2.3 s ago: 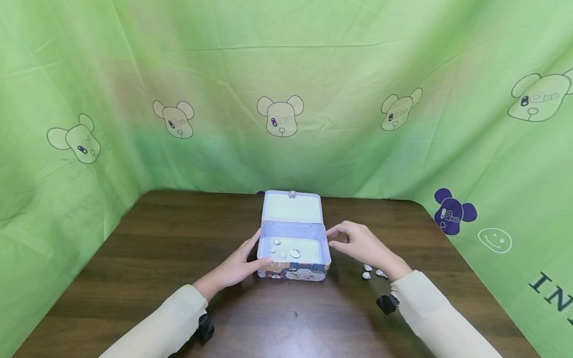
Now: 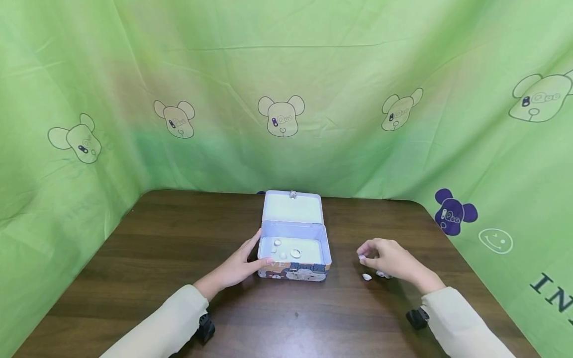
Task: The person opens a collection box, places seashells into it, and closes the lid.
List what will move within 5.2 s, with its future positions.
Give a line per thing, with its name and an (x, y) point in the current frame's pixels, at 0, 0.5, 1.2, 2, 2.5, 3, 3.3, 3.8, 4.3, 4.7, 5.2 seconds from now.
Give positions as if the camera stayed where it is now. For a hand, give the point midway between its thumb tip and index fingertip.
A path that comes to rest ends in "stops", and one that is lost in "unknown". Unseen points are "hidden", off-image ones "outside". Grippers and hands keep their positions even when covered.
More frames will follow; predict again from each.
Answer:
small pinkish seashell: (362, 258) (348, 248) (317, 241) (304, 260) stops
white teardrop seashell: (367, 276) (367, 276) (367, 276) (367, 276) (367, 276) (367, 276) (367, 276) (367, 276) (367, 276) (366, 275) (361, 265)
right hand: (374, 257) (360, 247) (330, 242) (318, 243) (330, 241) (353, 247) (367, 252) (379, 271) (379, 278) (379, 278) (375, 268)

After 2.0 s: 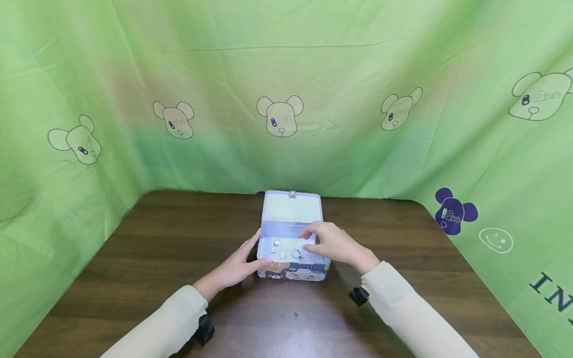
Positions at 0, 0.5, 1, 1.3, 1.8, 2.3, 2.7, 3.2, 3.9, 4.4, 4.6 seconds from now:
white teardrop seashell: (366, 276) (366, 276) (366, 276) (366, 276) (366, 276) (366, 275) (366, 275) (360, 265) (340, 245) (319, 241) (311, 240)
right hand: (317, 243) (329, 241) (352, 247) (366, 252) (378, 270) (379, 278) (378, 278) (374, 268) (354, 249) (333, 242) (326, 242)

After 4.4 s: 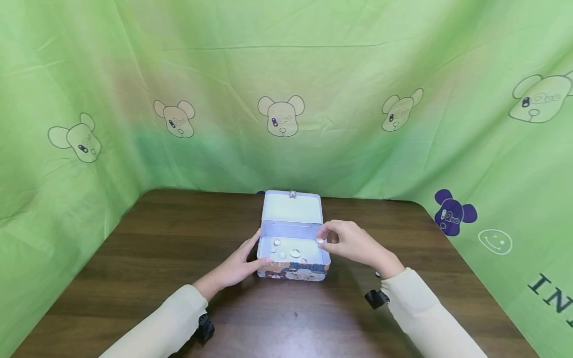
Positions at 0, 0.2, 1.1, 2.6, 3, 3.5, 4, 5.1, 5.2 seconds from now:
white teardrop seashell: (320, 241) (312, 240) hidden (296, 259) stops
round purple seashell: hidden hidden hidden (386, 267) (386, 267) (387, 267) (387, 267) (372, 255) (369, 254)
right hand: (334, 243) (326, 242) (318, 240) (385, 252) (398, 261) (400, 268) (400, 269) (386, 256) (382, 254)

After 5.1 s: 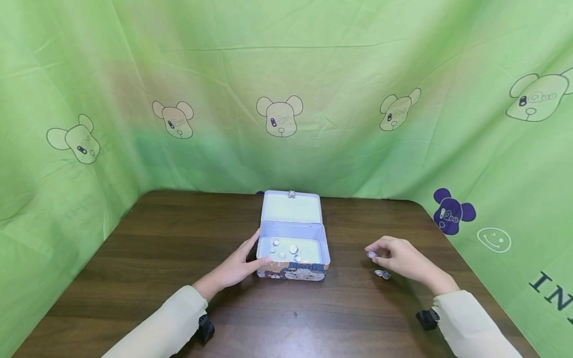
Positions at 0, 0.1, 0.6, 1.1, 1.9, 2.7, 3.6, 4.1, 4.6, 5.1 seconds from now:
round purple seashell: (372, 255) (368, 254) (347, 244) (325, 238) (301, 236) (305, 254) stops
right hand: (385, 255) (381, 254) (360, 245) (338, 239) (315, 237) (317, 239) (354, 246) (378, 259) (388, 270) (389, 271)

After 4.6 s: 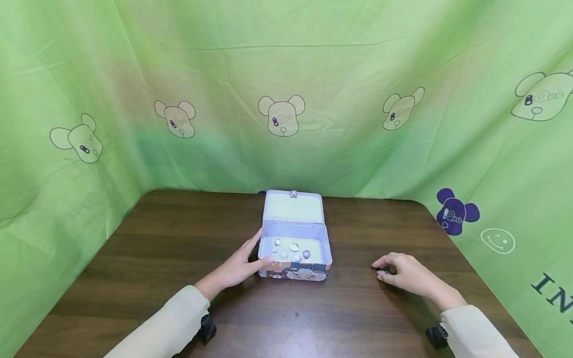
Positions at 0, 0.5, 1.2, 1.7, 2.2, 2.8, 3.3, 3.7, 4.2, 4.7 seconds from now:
small lilac oval seashell: (381, 272) (381, 273) (376, 267) (367, 258) (348, 247) (321, 239) (305, 235) (300, 236) (301, 249) (301, 249)
right hand: (390, 271) (391, 272) (387, 267) (378, 256) (360, 247) (334, 240) (318, 237) (313, 237) (316, 238) (330, 240)

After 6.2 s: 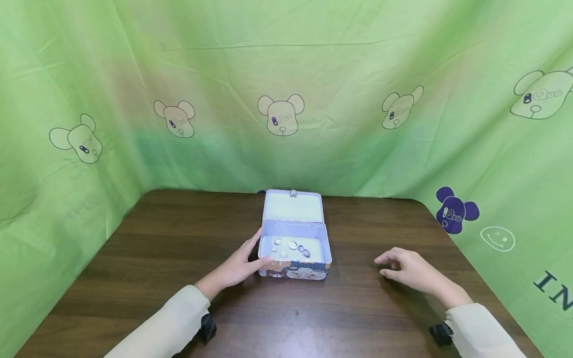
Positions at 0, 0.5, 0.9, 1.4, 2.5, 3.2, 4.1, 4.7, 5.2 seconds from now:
dark purple and white seashell: (387, 274) (387, 273) (387, 273) (382, 262) (327, 239) (299, 238) (295, 257) stops
right hand: (392, 267) (397, 273) (398, 273) (392, 264) (339, 243) (312, 240) (313, 239) (326, 234) (335, 228)

